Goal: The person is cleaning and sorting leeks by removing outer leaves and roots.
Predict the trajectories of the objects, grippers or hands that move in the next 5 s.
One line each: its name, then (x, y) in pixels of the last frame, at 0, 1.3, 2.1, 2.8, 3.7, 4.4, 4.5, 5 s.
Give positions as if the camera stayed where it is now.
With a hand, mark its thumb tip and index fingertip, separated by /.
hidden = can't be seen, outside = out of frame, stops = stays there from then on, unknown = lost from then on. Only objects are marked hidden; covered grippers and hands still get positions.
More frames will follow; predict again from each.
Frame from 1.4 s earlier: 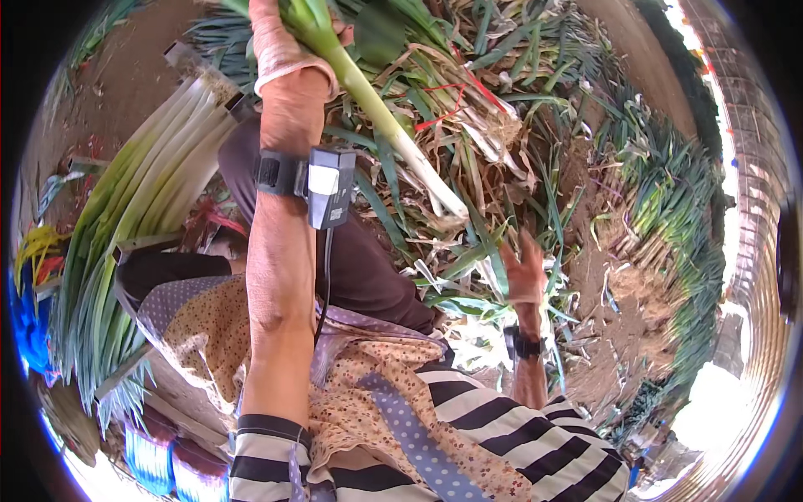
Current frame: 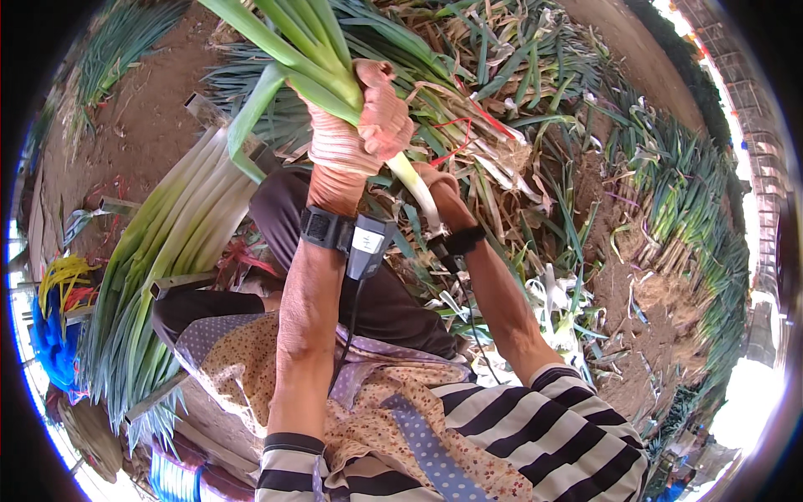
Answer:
leek with a bent leaf: (358, 107) (347, 113) (343, 120) (331, 117) (235, 117) (75, 304) (74, 309) (118, 294)
left hand: (279, 86)/(362, 81) (293, 66)/(361, 70) (280, 57)/(335, 52) (277, 58)/(316, 64) (172, 129)/(232, 77) unknown
right hand: (391, 168)/(381, 166) (414, 192)/(412, 174) (499, 302)/(498, 302) (441, 224)/(434, 231) (432, 228)/(446, 196) (184, 179)/(183, 152) (176, 185)/(172, 161) (208, 162)/(206, 147)

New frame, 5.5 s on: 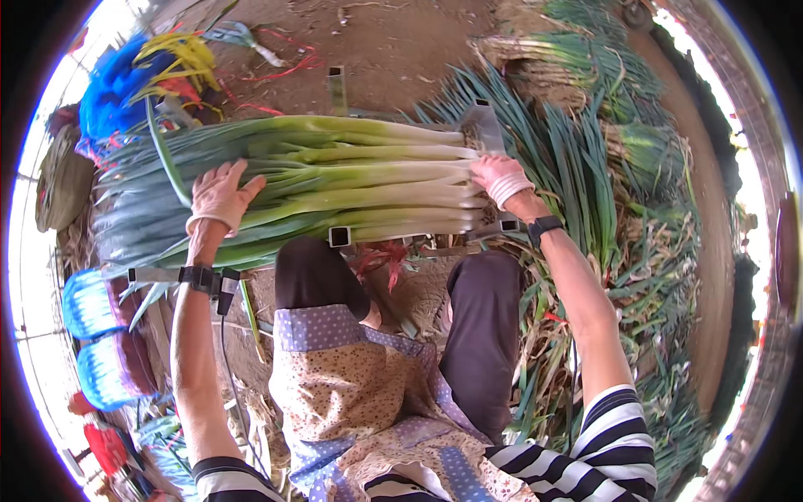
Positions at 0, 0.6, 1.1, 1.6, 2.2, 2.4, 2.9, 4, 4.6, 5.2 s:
large leek with broad leaves: hidden hidden hidden hidden (622, 289) (620, 299) (604, 328) (630, 393) (715, 356) (650, 310)
left hand: (265, 179)/(249, 154) (182, 131)/(185, 125) (623, 261)/(622, 262) (621, 258)/(620, 263) (616, 255)/(614, 261) (618, 260)/(616, 264) (629, 267)/(628, 269) (627, 274)/(627, 283) (590, 336)/(603, 318) (643, 278)/(639, 259)
right hand: (485, 182)/(488, 170) (556, 390)/(556, 385) (531, 336)/(532, 337) (554, 343)/(555, 344) (564, 325)/(570, 326) (546, 332)/(548, 327) (519, 378)/(522, 382) (546, 473)/(551, 471) (599, 376)/(604, 371) (583, 317)/(605, 305)

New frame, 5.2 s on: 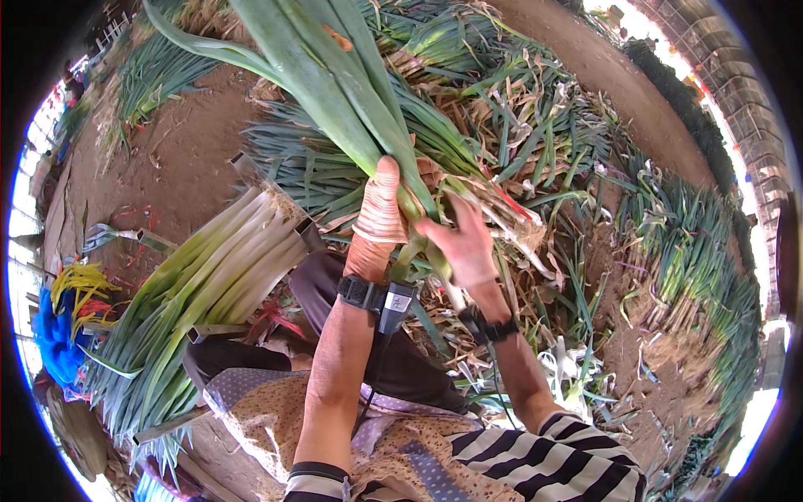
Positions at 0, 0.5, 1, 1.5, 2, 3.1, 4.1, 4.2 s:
large leek with broad leaves: (399, 182) (358, 185) (384, 182) (369, 172) (398, 173) (384, 178) (375, 183) (375, 184)
left hand: (381, 162)/(412, 142) (301, 159)/(363, 128) (356, 168)/(402, 140) (346, 155)/(387, 136) (381, 175)/(432, 162) (363, 154)/(434, 146) (384, 162)/(388, 139) (383, 162)/(388, 138)
right hand: (420, 235)/(439, 204) (532, 364)/(536, 360) (426, 230)/(428, 212) (527, 261)/(544, 237) (430, 130)/(428, 130) (431, 276)/(423, 271) (404, 230)/(416, 199) (406, 231)/(415, 209)

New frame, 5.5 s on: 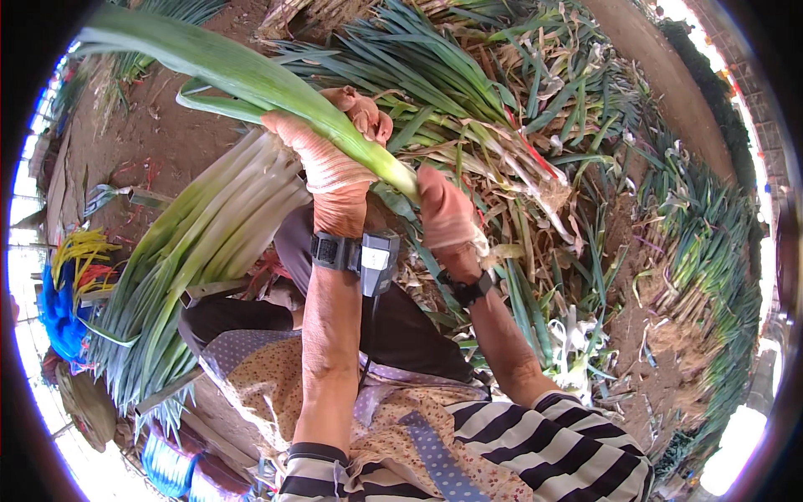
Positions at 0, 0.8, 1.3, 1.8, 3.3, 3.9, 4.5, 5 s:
large leek with broad leaves: (345, 136) (357, 146) (328, 156) (341, 137) (350, 132) (345, 115) (341, 117) (348, 113)
left hand: (250, 119)/(344, 102) (308, 108)/(362, 134) (275, 93)/(322, 115) (271, 88)/(336, 96) (290, 104)/(352, 100) (324, 102)/(369, 98) (293, 109)/(361, 97) (302, 107)/(378, 98)
right hand: (413, 183)/(414, 178) (428, 203)/(430, 208) (525, 333)/(529, 335) (561, 305)/(577, 292) (499, 277)/(526, 246) (455, 191)/(488, 171) (431, 198)/(450, 156) (411, 221)/(421, 168)

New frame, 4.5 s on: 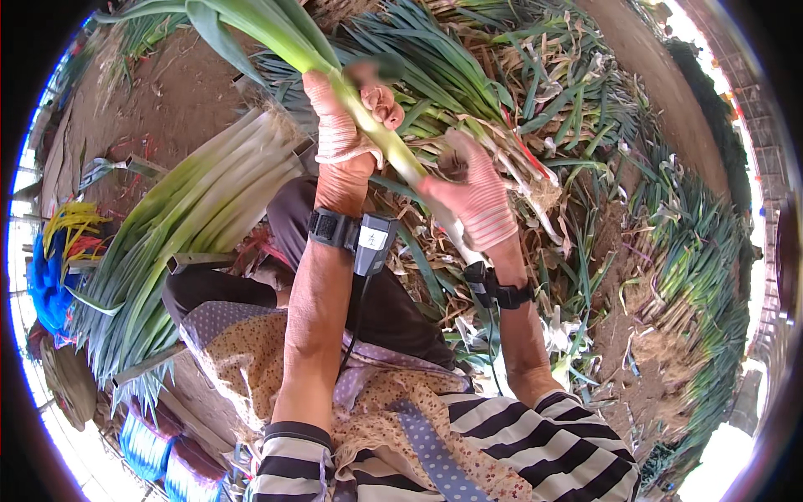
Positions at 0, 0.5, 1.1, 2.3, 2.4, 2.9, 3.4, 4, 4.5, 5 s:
large leek with broad leaves: (345, 90) (352, 89) (335, 101) (337, 99) (340, 99) (332, 111) (325, 112) (336, 109) (341, 106) (336, 117)
left hand: (301, 78)/(366, 75) (310, 75)/(382, 77) (285, 72)/(357, 73) (319, 71)/(343, 84) (318, 71)/(344, 84) (297, 69)/(324, 83) (285, 66)/(326, 80) (270, 101)/(364, 58) (259, 105)/(364, 64) (249, 99)/(360, 69)
right hand: (425, 178)/(446, 139) (404, 201)/(417, 149) (551, 240)/(550, 203) (418, 201)/(429, 165) (418, 203)/(427, 169) (461, 279)/(454, 263) (498, 310)/(508, 295) (449, 165)/(454, 154) (456, 150)/(457, 142) (456, 230)/(459, 230)

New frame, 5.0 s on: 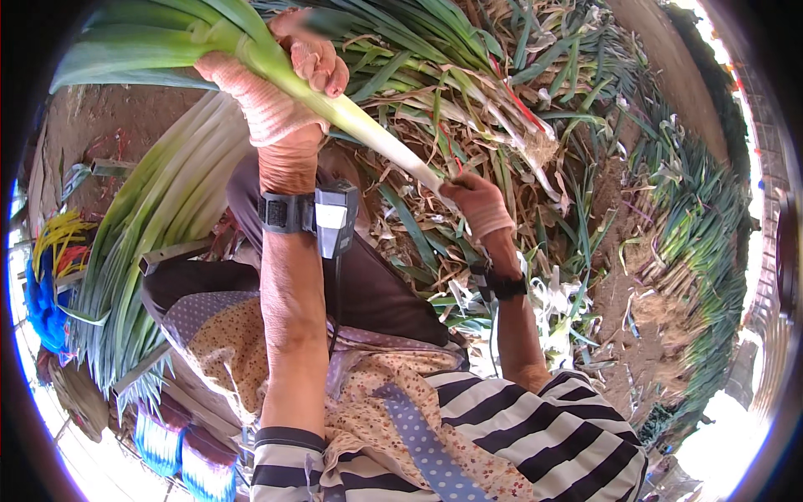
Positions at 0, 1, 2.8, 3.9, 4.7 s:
large leek with broad leaves: (289, 78) (291, 88) (286, 91) (508, 105) (650, 259)
left hand: (176, 80)/(303, 19) (178, 61)/(285, 18) (220, 53)/(266, 41) (527, 32)/(536, 54) (615, 222)/(603, 226)
right hand: (442, 190)/(446, 189) (453, 233)/(454, 238) (463, 234)/(492, 215) (515, 354)/(523, 350) (558, 375)/(559, 368)

